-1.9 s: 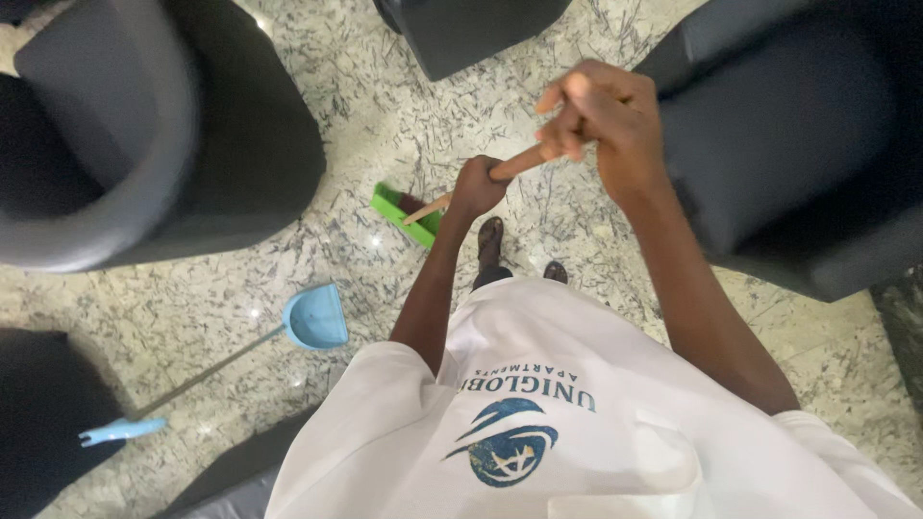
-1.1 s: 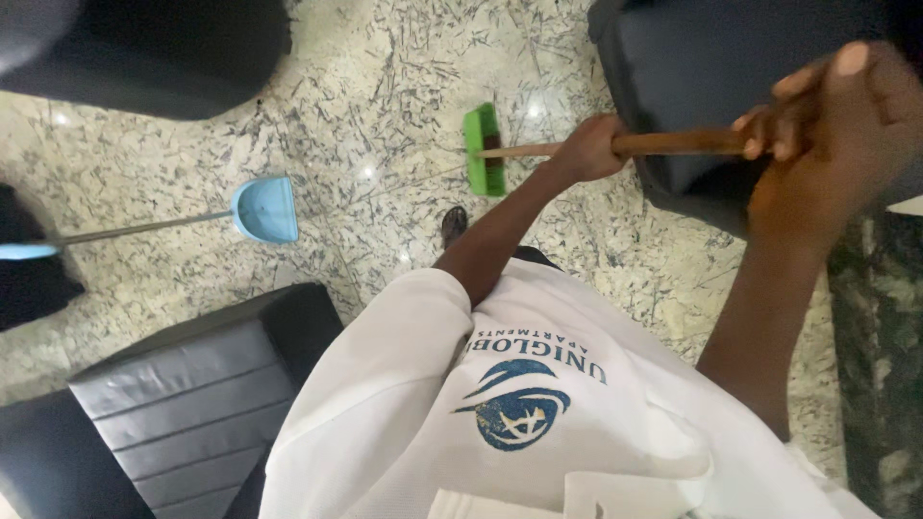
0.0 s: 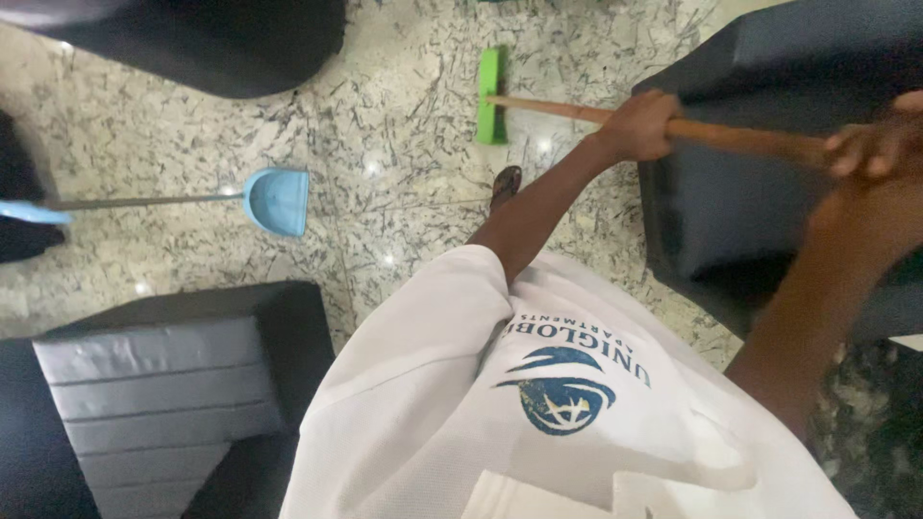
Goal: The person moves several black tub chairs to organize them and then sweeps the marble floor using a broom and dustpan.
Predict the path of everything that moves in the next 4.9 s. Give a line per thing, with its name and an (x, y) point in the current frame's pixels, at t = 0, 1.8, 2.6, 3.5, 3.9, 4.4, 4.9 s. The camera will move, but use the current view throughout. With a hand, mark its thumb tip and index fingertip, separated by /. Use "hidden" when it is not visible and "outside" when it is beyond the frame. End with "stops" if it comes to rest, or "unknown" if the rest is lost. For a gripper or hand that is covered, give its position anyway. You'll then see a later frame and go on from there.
green broom with wooden handle: (591, 115) (747, 217) (710, 203) (681, 168) (668, 153) stops
left hand: (668, 137)/(673, 124) (789, 235)/(796, 223) outside outside outside outside outside
right hand: outside/(871, 135) outside (919, 96)/outside outside outside outside outside

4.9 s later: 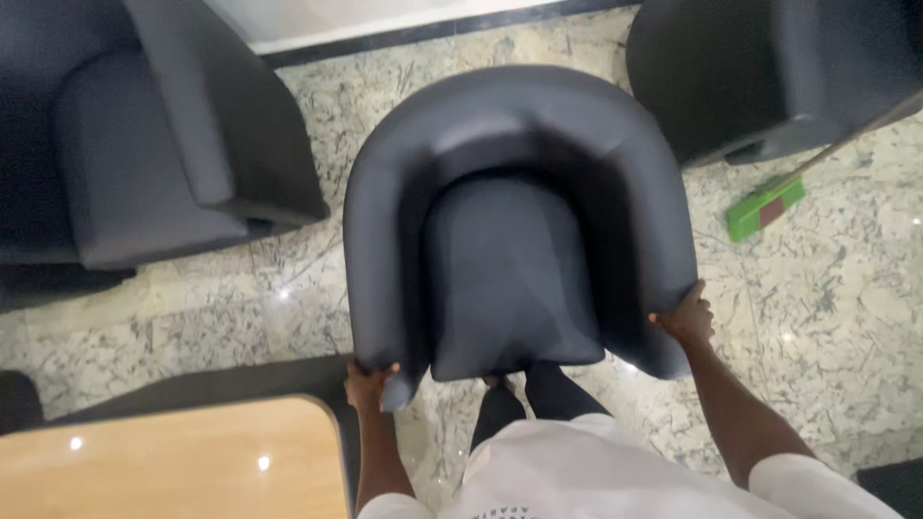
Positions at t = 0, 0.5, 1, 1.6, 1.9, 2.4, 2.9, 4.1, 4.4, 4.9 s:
black tub chair: (516, 231) (511, 195) (509, 126) (505, 63) (501, 58) (506, 44) (503, 28) (480, 24) stops
left hand: (404, 364)/(356, 360) (383, 297)/(337, 289) (387, 234)/(337, 222) (387, 200)/(341, 162) (389, 194)/(333, 154) (382, 176)/(326, 149) (382, 156)/(336, 136) (647, 174)/(657, 150) (693, 198)/(702, 176) outside/(895, 48)
right hand: (646, 316)/(708, 274) (633, 264)/(697, 222) (638, 200)/(678, 148) (637, 163)/(667, 104) (636, 152)/(691, 123) (641, 122)/(681, 102) (643, 121)/(676, 71) (691, 197)/(723, 171) (808, 284)/(853, 282) (863, 349)/(898, 370)

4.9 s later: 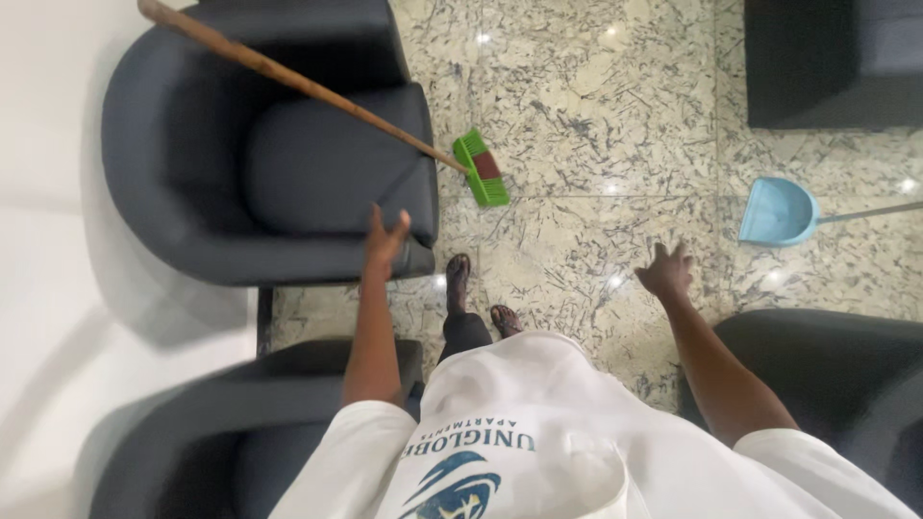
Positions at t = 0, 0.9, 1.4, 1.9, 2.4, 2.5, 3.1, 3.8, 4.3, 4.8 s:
green broom with wooden handle: (346, 105) (471, 42) (520, 114) (634, 72) (625, 77) (617, 92) (835, 30) (656, 7) (795, 74) (557, 240)
left hand: (407, 215)/(372, 206) (588, 81)/(570, 102) (620, 163)/(592, 178) (686, 155)/(659, 160) (661, 144)/(638, 136) (644, 160)/(624, 150) (809, 119)/(775, 118) (641, 95)/(636, 95) (740, 170)/(723, 152) (511, 297)/(513, 294)
right hand: (632, 268)/(656, 237) outside (652, 41)/(616, 112) (639, 46)/(630, 98) (912, 15)/(867, 40) (867, 27)/(831, 50) outside outside outside/(746, 27) (590, 170)/(583, 204)

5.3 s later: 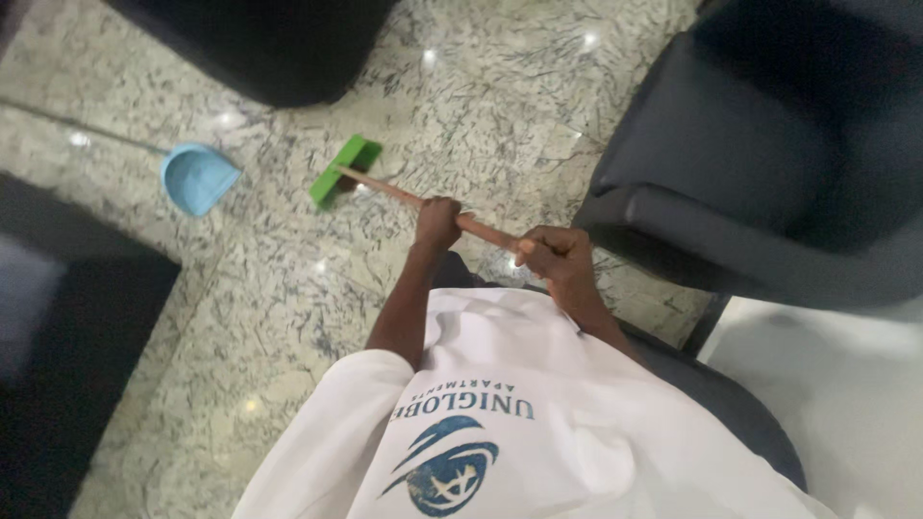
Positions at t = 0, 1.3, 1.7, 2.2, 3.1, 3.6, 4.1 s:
green broom with wooden handle: (411, 200) outside outside outside outside outside outside
left hand: (471, 213)/(461, 217) (577, 37)/(567, 44) outside outside outside (475, 8)/outside outside
right hand: (530, 243)/(527, 259) outside outside outside outside outside outside

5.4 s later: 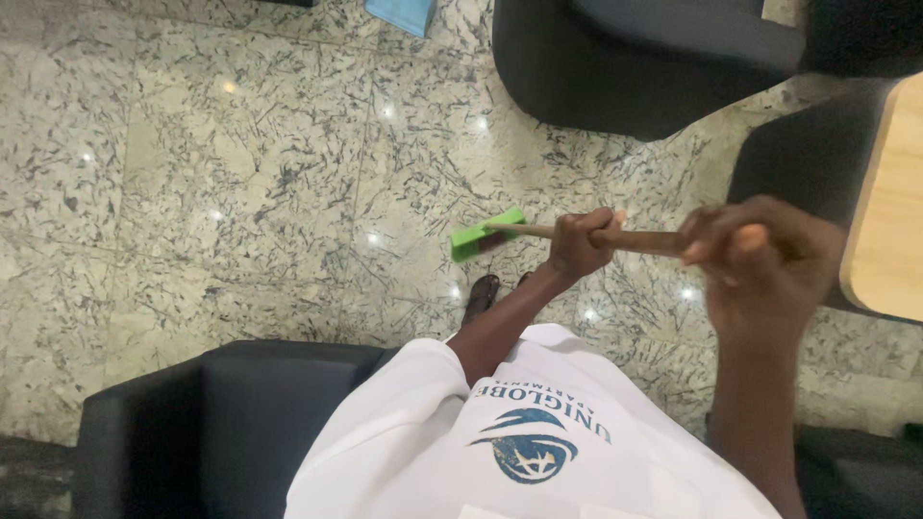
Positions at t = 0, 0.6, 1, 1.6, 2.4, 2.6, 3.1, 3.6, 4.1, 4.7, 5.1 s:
green broom with wooden handle: (548, 232) (468, 156) (458, 47) outside outside outside outside outside outside outside outside
blue long-handled dustpan: (401, 14) (401, 14) (401, 14) (401, 14) (401, 14) (401, 14) (401, 14) (401, 14) (401, 14) outside outside
left hand: (622, 219)/(606, 235) (520, 155)/(510, 169) (513, 69)/(503, 82) (504, 31)/(508, 41) outside outside outside outside outside outside outside
right hand: (750, 246)/(709, 257) (509, 207)/(518, 219) (509, 103)/(519, 125) outside outside outside outside outside outside outside outside

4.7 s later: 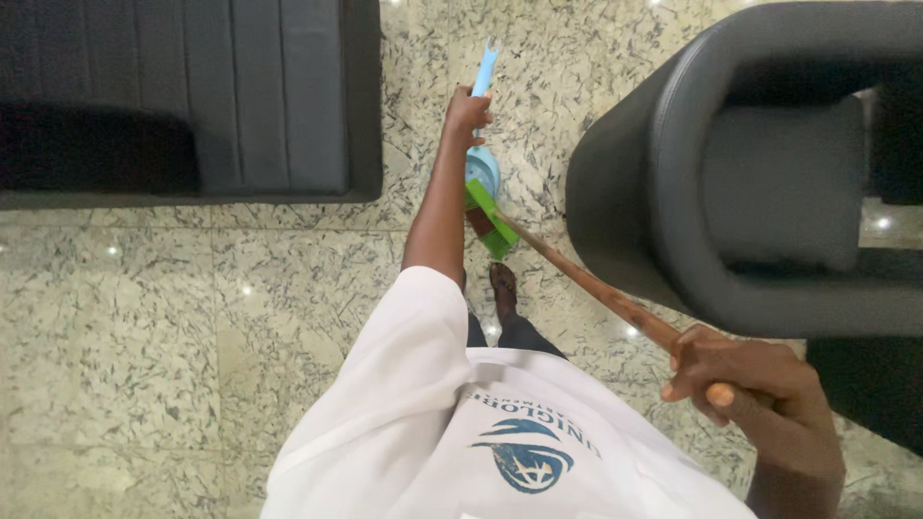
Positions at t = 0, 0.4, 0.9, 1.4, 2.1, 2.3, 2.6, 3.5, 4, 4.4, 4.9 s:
green broom with wooden handle: (570, 270) (549, 277) (561, 352) (544, 356) (572, 411) (574, 421) (557, 388) (545, 230) (547, 332) (482, 382) (414, 261)
blue long-handled dustpan: (479, 141) (463, 140) (439, 130) (437, 136) (412, 201) (421, 231) (435, 220) (411, 221) (408, 220) (408, 145) (415, 106)
left hand: (489, 89)/(473, 91) (446, 96)/(453, 102) (395, 150)/(397, 165) (424, 243)/(416, 240) (348, 250)/(344, 270) (376, 271)/(369, 284) (401, 256)/(393, 266) (373, 277)/(362, 276) (356, 280)/(353, 290) (334, 197)/(332, 216) (269, 64)/(279, 85)
right hand: (707, 409)/(682, 397) (660, 395)/(650, 359) outside outside outside outside outside (559, 319)/(567, 316) (583, 482)/(597, 461) outside/(546, 516) (417, 384)/(436, 365)

